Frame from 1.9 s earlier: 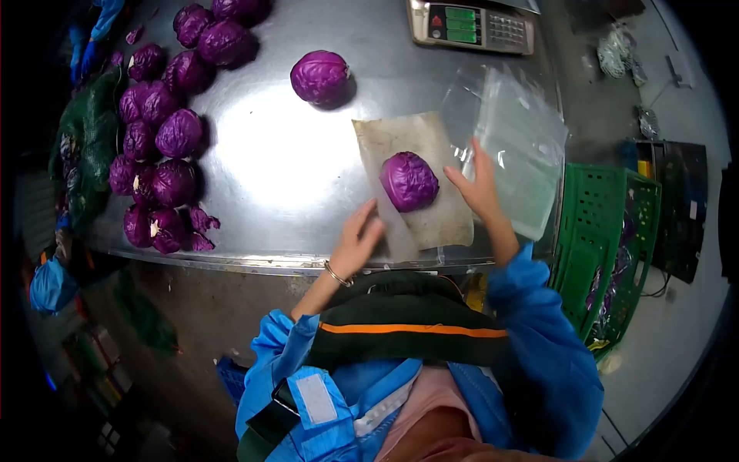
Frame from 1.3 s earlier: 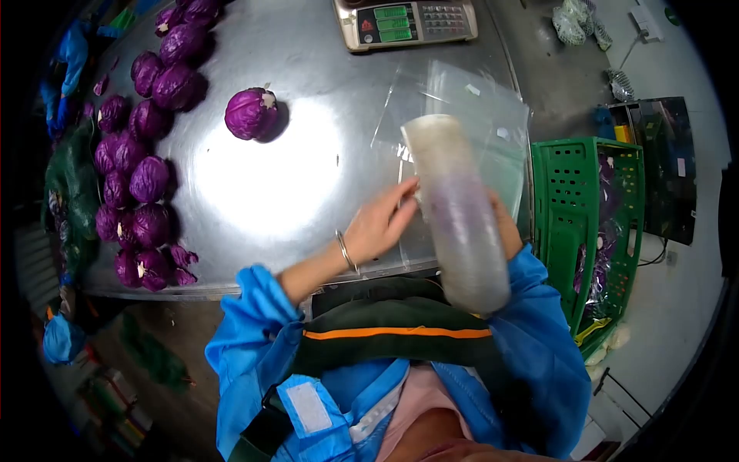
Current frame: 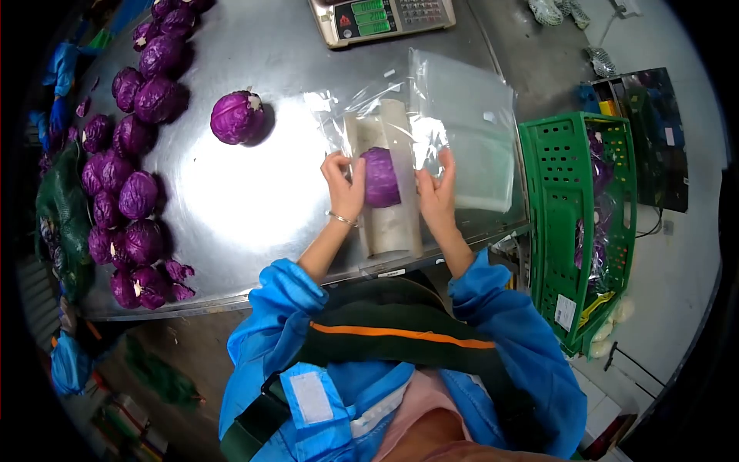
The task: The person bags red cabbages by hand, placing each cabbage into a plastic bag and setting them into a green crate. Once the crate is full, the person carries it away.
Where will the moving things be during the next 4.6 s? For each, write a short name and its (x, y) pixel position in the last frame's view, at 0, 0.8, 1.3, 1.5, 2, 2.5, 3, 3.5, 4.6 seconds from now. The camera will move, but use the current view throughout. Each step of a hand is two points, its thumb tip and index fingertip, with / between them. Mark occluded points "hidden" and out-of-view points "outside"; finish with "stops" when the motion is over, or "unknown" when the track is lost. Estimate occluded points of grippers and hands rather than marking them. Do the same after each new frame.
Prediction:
red cabbage: (379, 178) (379, 178) (379, 178) (379, 178) (368, 233) (366, 205) (319, 173) (331, 179) (342, 172)
stained translucent plastic sheet: (385, 181) (385, 181) (385, 181) (385, 181) (368, 210) (379, 220) (389, 192) (429, 164) (520, 168)
clear plastic bag: (369, 125) (369, 132) (371, 138) (365, 145) (371, 185) (376, 181) (334, 174) (353, 185) (353, 214)
left hand: (362, 163)/(344, 156) (353, 191)/(349, 197) (349, 191)/(348, 183) (340, 221)/(335, 209) (348, 257)/(346, 252) (336, 178)/(338, 162) (304, 174)/(300, 160) (329, 211)/(326, 222) (318, 262)/(332, 270)
right hand: (420, 169)/(439, 148) (417, 181)/(416, 175) (413, 180)/(412, 176) (416, 200)/(414, 196) (415, 236)/(416, 233) (438, 182)/(433, 194) (451, 176)/(454, 165) (546, 332)/(571, 299) (363, 357)/(359, 346)

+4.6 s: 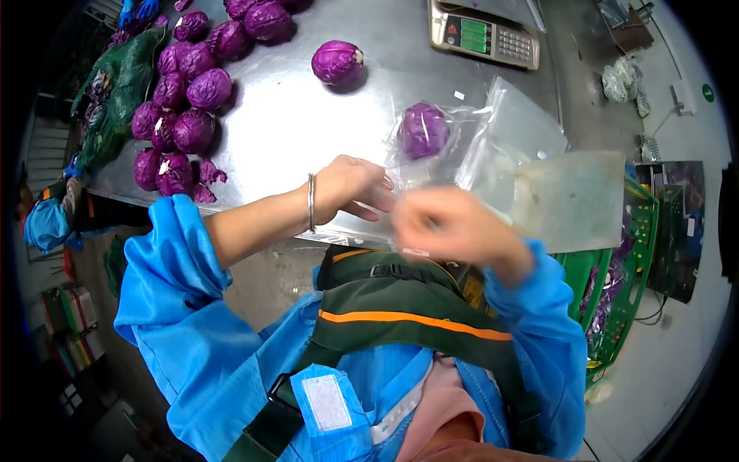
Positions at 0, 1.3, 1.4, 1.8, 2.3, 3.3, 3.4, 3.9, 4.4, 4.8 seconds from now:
red cabbage: (423, 131) (423, 131) (423, 131) (406, 145) (366, 211) (604, 351) (586, 342) stops
clear plastic bag: (430, 148) (410, 143) (410, 143) (416, 137) (362, 209) (607, 351) (588, 342) stops
left hand: (385, 172)/(390, 190) (357, 151)/(358, 178) (354, 148)/(346, 137) (363, 116)/(370, 125) (335, 194)/(337, 181) (461, 267)/(477, 250) (463, 261)/(474, 252) (382, 257)/(381, 252) (525, 297)/(537, 296) (636, 228)/(649, 224)
right hand: (408, 251)/(406, 242) (571, 268)/(571, 254) (542, 282)/(546, 260) (488, 111)/(479, 123) (399, 207)/(395, 182) (604, 350)/(609, 338) (597, 350)/(589, 338) (590, 322)/(596, 314) (576, 322)/(600, 314) (582, 374)/(584, 378)

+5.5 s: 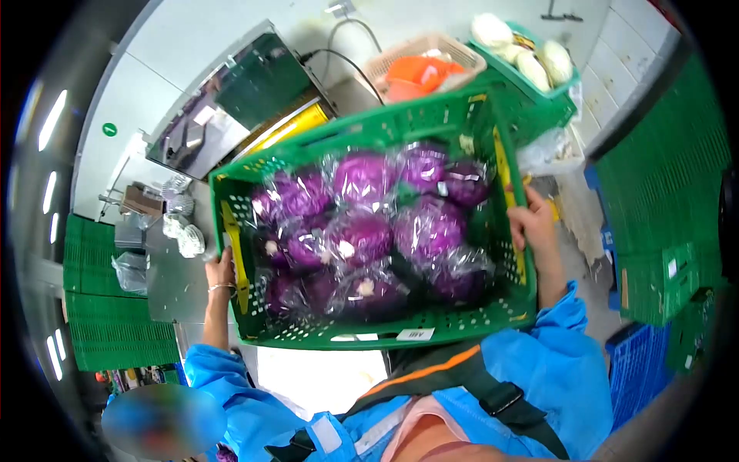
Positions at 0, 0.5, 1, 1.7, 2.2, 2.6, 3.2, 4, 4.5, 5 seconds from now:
red cabbage: (460, 277) (459, 335) (421, 356) (398, 302) (404, 315) (425, 316) (404, 330) hidden hidden hidden
clear plastic bag: (460, 275) (464, 333) (422, 359) (394, 301) (402, 315) (417, 317) (405, 331) hidden hidden hidden
green plastic crate: (369, 229) (397, 262) (407, 277) (414, 229) (435, 238) (438, 253) (406, 265) (332, 260) hidden hidden
green plastic crate: hidden (376, 105) (376, 105) (376, 105) (376, 105) (376, 105) (376, 105) (376, 105) (238, 188) (233, 195)
left hand: (229, 248)/(231, 259) (238, 239)/(237, 241) (300, 178)/(301, 176) (417, 148)/(422, 140) (456, 157)/(457, 150) (414, 155)/(416, 152) (302, 197)/(309, 178) (262, 308)/(265, 306) (246, 348)/(251, 350) (237, 336)/(244, 341)
right hand: (513, 211)/(507, 190) (537, 310)/(543, 282) (466, 395)/(485, 379) (393, 345)/(408, 348) (428, 365)/(436, 365) (437, 366)/(437, 365) (384, 382)/(400, 384) (296, 318)/(302, 321) (243, 185)/(238, 176) (233, 185)/(228, 178)

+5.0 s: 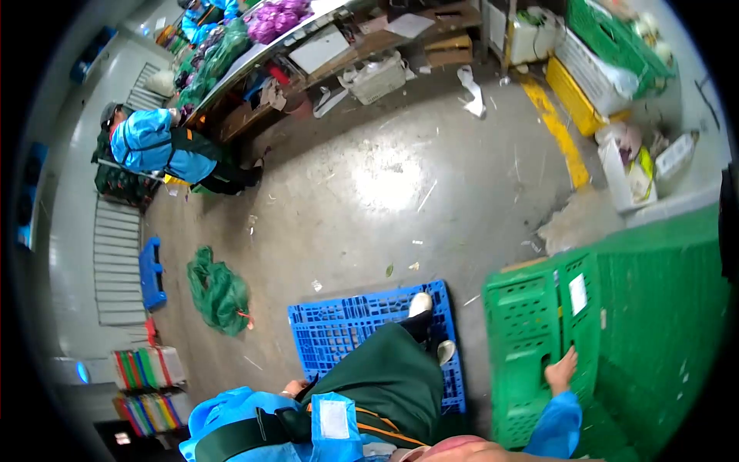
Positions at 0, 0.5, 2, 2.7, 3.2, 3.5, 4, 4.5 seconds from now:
green plastic crate: (545, 346) (452, 137) outside outside outside outside outside outside
left hand: (313, 385)/(310, 384) (494, 124)/(514, 104) outside outside outside outside outside outside
right hand: (556, 365)/(575, 346) (525, 189)/(552, 148) outside outside outside outside outside outside

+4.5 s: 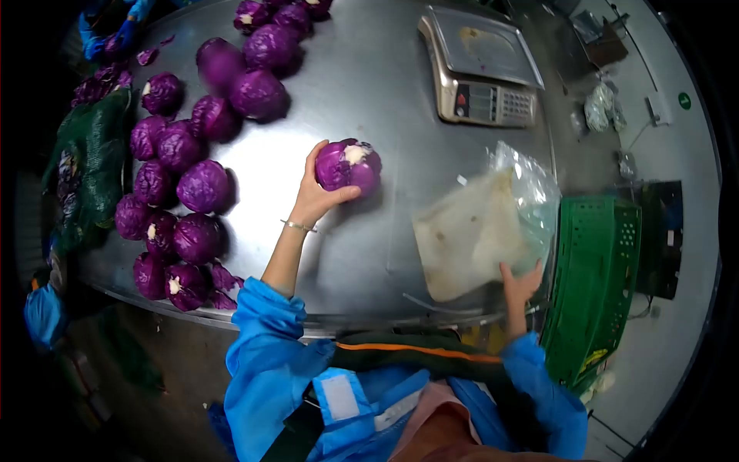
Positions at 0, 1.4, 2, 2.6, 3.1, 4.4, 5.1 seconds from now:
red cabbage: (348, 169) (482, 239) (480, 320) (461, 245) (461, 245) (455, 229) (435, 217)
stained translucent plastic sheet: (473, 237) (476, 257) (470, 313) (450, 267) (450, 267) (476, 239) (522, 234)
clear plastic bag: hidden (470, 201) (448, 240) (462, 189) (456, 192) (456, 239) (459, 234)
left hand: (364, 190)/(333, 141) (482, 269)/(491, 251) (430, 233)/(434, 227) (436, 231)/(439, 225) (410, 229)/(404, 225) (437, 250)/(427, 256) (434, 298)/(426, 300)
right hand: (505, 263)/(526, 256) (496, 236)/(483, 225) (499, 293)/(482, 292) (470, 221)/(470, 215) (467, 239)/(465, 235) (527, 290)/(530, 279) (463, 322)/(454, 316)

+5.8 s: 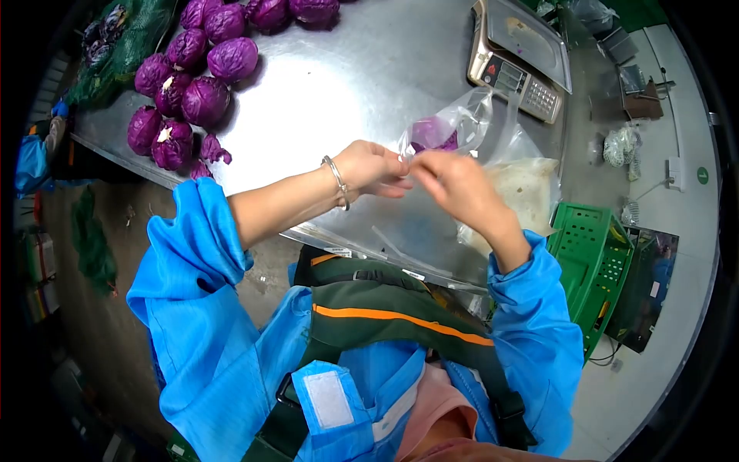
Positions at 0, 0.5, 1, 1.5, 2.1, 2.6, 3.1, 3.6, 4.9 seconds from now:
red cabbage: (433, 137) (433, 137) (433, 137) (433, 137) (421, 166) (386, 208) (390, 206) (385, 216) (599, 251)
stained translucent plastic sheet: (515, 199) (515, 199) (515, 199) (515, 199) (515, 199) (515, 199) (515, 199) (515, 199) (461, 180)
clear plastic bag: (445, 129) (450, 145) (461, 136) (462, 147) (450, 155) (391, 198) (399, 207) (387, 214) (600, 250)
left hand: (405, 167)/(403, 168) (406, 161)/(405, 169) (426, 156)/(423, 167) (380, 160)/(375, 172) (389, 141)/(396, 149) (344, 158)/(350, 154) (344, 156)/(348, 168) (347, 180)/(341, 189) (416, 199)/(405, 165)
right hand: (419, 178)/(418, 168) (453, 224)/(448, 209) (435, 194)/(434, 177) (551, 298)/(548, 303) (500, 149)/(501, 162) (427, 206)/(421, 189) (444, 211)/(448, 182) (425, 217)/(422, 232) (601, 254)/(595, 252)

